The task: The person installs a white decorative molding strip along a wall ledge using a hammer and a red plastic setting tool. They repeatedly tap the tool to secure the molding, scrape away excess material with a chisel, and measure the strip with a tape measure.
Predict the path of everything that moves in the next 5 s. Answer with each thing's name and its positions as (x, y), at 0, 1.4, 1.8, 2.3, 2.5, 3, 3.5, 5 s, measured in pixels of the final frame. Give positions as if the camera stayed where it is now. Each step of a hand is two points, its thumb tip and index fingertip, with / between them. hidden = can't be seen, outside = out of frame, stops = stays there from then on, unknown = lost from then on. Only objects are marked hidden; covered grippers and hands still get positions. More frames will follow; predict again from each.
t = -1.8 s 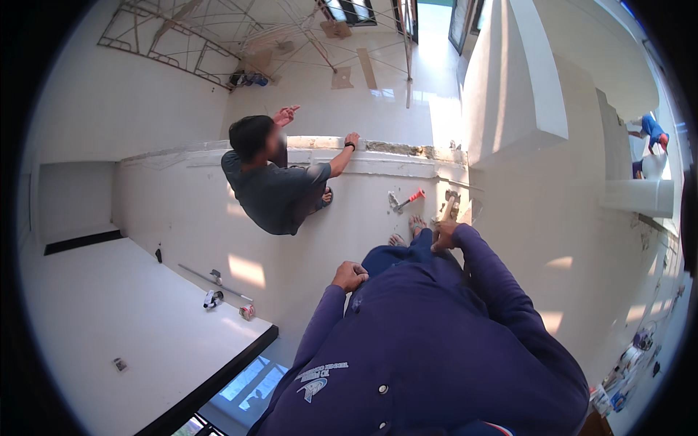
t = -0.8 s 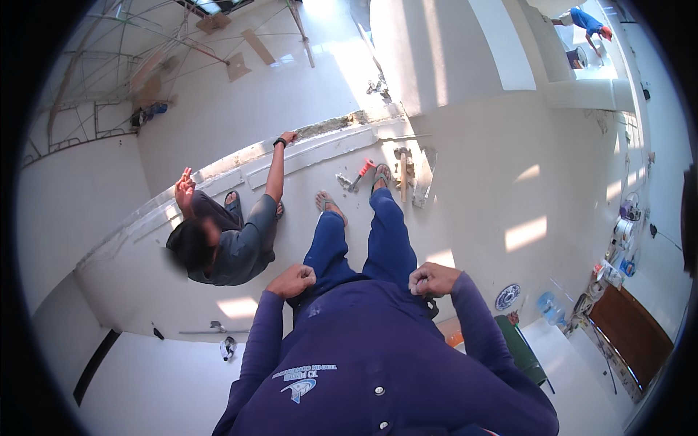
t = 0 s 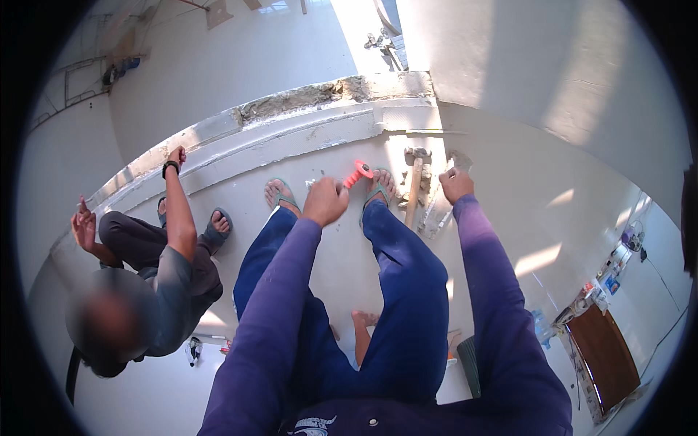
handful of concrete rubble: hidden (325, 91) (323, 90) (327, 94) (328, 93) (327, 91) (323, 95) (422, 161)
left hand: (342, 191)/(338, 196) (326, 96)/(321, 89) (329, 97)/(325, 88) (329, 100)/(329, 92) (330, 99)/(330, 92) (326, 98)/(324, 93) (326, 95)/(321, 91) (413, 176)/(412, 163)
right hand: (443, 175)/(447, 176) (334, 83)/(331, 80) (332, 87)/(328, 84) (333, 97)/(325, 91) (336, 96)/(330, 90) (332, 84)/(330, 83) (327, 91)/(326, 88) (432, 165)/(426, 159)

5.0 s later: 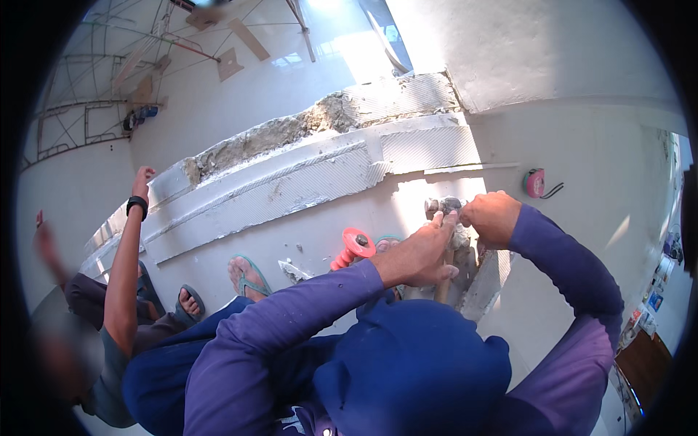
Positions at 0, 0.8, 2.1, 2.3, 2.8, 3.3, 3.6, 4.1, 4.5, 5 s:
chisel with red hand guard: (352, 247) (352, 247) (352, 247) (352, 247) (352, 247) (352, 247) (352, 247) (352, 247) (358, 246) (334, 226)
handful of concrete rubble: (460, 221) (441, 241) hidden hidden hidden hidden hidden hidden hidden hidden
handful of concrete rubble: hidden (315, 119) (295, 130) (290, 133) (286, 133) (292, 125) (298, 127) (465, 211) hidden hidden
left hand: (446, 249)/(444, 226) (391, 248)/(385, 246) (289, 134)/(293, 130) (289, 136)/(293, 129) (288, 133)/(294, 128) (293, 124)/(302, 122) (301, 124)/(309, 125) (337, 196)/(297, 191) (369, 262)/(346, 254) (361, 236)/(347, 231)
right hand: (476, 226)/(467, 218) (443, 241)/(431, 229) (301, 126)/(299, 127) (298, 128)/(290, 130) (291, 129)/(288, 128) (307, 129)/(304, 126) (321, 135)/(316, 135) (457, 216)/(473, 214) (437, 236)/(460, 231) (446, 219)/(463, 231)

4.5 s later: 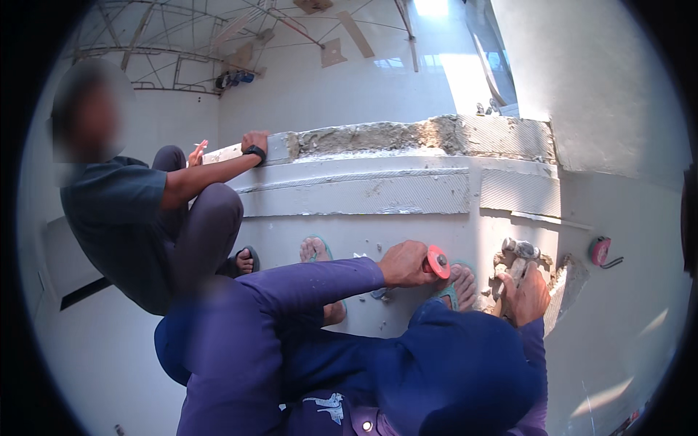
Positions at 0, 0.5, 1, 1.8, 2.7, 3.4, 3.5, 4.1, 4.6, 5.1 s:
chisel with red hand guard: (434, 263) (431, 239) (296, 130) (237, 133) (211, 159) (209, 162) (226, 148) (265, 217) (220, 303) (191, 267)
wooden-handled hammer: (518, 265) (515, 270) (520, 296) (420, 234) (377, 229) (289, 175) (292, 159) (368, 139) (266, 83) (299, 100)
left hand: (439, 281)/(419, 267) (449, 254)/(437, 247) (333, 126)/(328, 141) (264, 119)/(256, 136) (219, 161)/(220, 151) (211, 165)/(215, 156) (225, 156)/(228, 149) (252, 231)/(266, 225) (219, 310)/(220, 304) (194, 279)/(196, 274)
right hand: (504, 274)/(525, 275) (516, 261)/(527, 276) (521, 284)/(516, 289) (462, 254)/(468, 215) (446, 272)/(459, 256) (452, 204)/(438, 167) (461, 187)/(448, 144) (404, 129)/(405, 116) (288, 81)/(285, 71) (320, 102)/(330, 90)

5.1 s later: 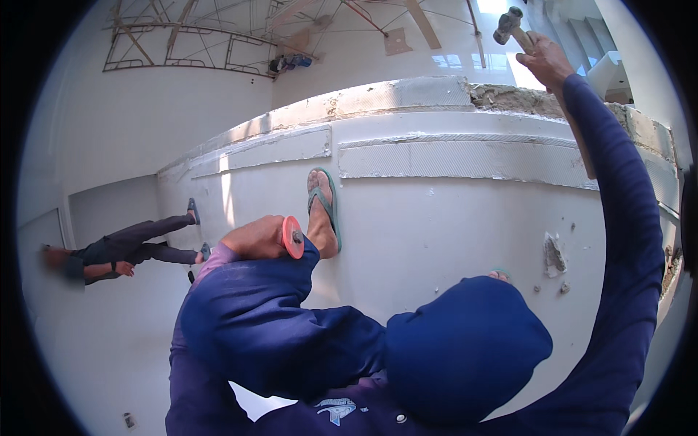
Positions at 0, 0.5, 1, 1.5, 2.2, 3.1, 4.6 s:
chisel with red hand guard: (292, 237) (303, 130) (345, 74) (356, 97) (360, 43) (401, 34) (417, 41)
wooden-handled hammer: (519, 36) outside (469, 51) (489, 77) (497, 86) (494, 87) outside
left hand: (295, 256)/(296, 249) (296, 142)/(302, 135) (336, 87)/(339, 82) (350, 103)/(357, 98) (364, 52)/(364, 48) (412, 22)/(411, 30) (424, 30)/(419, 35)
right hand: (517, 51)/(522, 43) outside (466, 72)/(485, 64) (472, 112)/(499, 94) (472, 112)/(500, 97) (471, 111)/(496, 94) outside

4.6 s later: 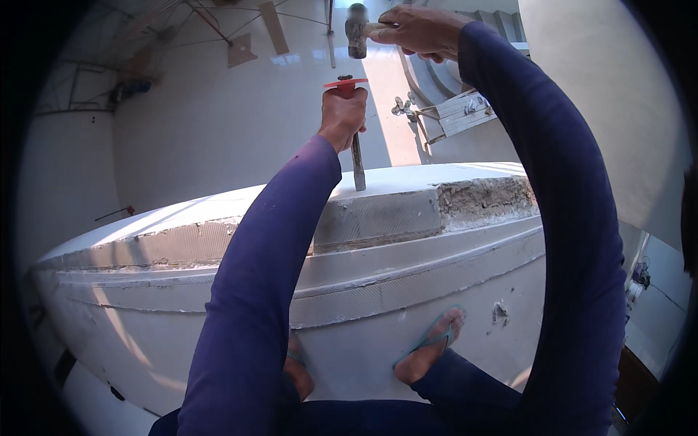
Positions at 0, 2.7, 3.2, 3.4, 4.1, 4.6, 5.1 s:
chisel with red hand guard: (349, 109) (371, 109) (351, 111) (355, 111) (352, 112) (360, 110) (361, 110)
left hand: (360, 91)/(354, 101) (368, 94)/(363, 103) (373, 95)/(368, 101) (365, 96)/(360, 102) (367, 97)/(362, 104) (373, 95)/(367, 101) (373, 95)/(368, 102)
right hand: (369, 32)/(385, 34) outside outside (404, 46)/(396, 43) outside outside outside

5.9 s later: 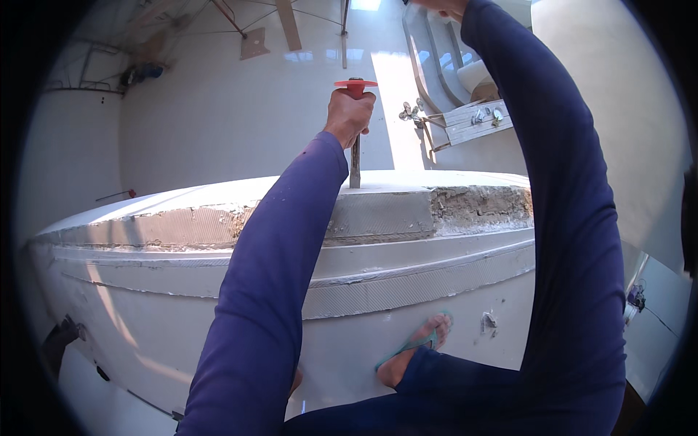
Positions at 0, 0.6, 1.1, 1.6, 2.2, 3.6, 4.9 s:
chisel with red hand guard: (356, 109) (356, 108) (365, 109) (334, 116) (345, 103) (358, 115) (358, 122)
wooden-handled hammer: hidden (471, 66) (474, 73) (344, 56) (490, 295) hidden hidden
left hand: (372, 97)/(367, 102) (372, 98)/(366, 103) (383, 98)/(377, 104) (346, 99)/(341, 105) (365, 88)/(361, 87) (365, 162)/(342, 171) (383, 226)/(335, 206)
right hand: outside outside (418, 13)/(416, 5) (381, 61)/(381, 60) (490, 317)/(492, 311) (343, 89)/(355, 88) (347, 105)/(349, 100)

